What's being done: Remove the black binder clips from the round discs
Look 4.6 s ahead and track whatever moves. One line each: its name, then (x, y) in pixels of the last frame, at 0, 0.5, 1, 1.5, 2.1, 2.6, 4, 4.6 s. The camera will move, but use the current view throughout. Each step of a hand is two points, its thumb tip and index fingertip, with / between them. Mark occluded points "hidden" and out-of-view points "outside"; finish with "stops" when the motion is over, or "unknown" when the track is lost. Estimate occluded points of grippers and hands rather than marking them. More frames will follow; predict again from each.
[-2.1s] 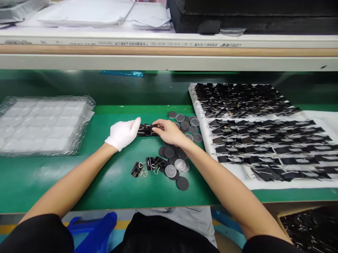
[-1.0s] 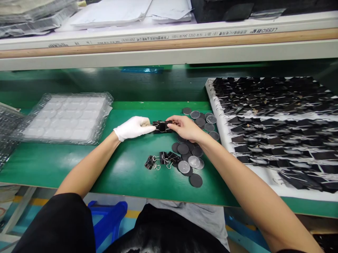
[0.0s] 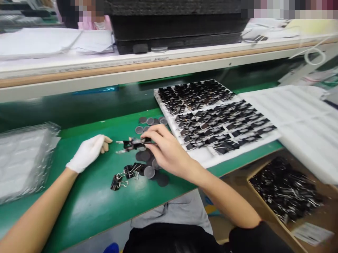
round disc stack clamped with black binder clips: (135, 144) (203, 153) (203, 152) (203, 152) (206, 151) (206, 155) hidden hidden
left hand: (106, 137)/(110, 144) (109, 139)/(111, 144) (109, 138)/(111, 143) (193, 166)/(187, 158) (207, 156)/(195, 153) (209, 160)/(193, 157) (240, 143)/(228, 144) (235, 142)/(223, 141)
right hand: (150, 143)/(141, 138) (213, 151)/(211, 146) (224, 155)/(223, 143) (234, 143)/(226, 146) (240, 145)/(223, 145) (236, 143)/(223, 142) (258, 138)/(249, 139) (266, 136)/(255, 138)

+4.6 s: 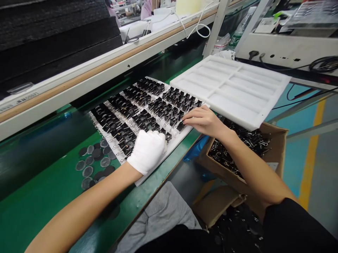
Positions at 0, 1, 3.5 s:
left hand: (163, 140)/(157, 142) (134, 151)/(131, 148) (98, 148)/(98, 148)
right hand: (186, 121)/(182, 126) (184, 129)/(178, 128) (99, 244)/(90, 240)

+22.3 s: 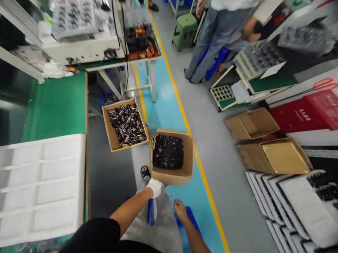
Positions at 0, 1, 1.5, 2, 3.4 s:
left hand: (163, 189)/(161, 184) (165, 150)/(162, 149) (166, 150)/(165, 149) unknown
right hand: (171, 192)/(173, 192) (171, 152)/(175, 153) (172, 152)/(173, 152) (172, 150)/(173, 150) (174, 147)/(174, 144)

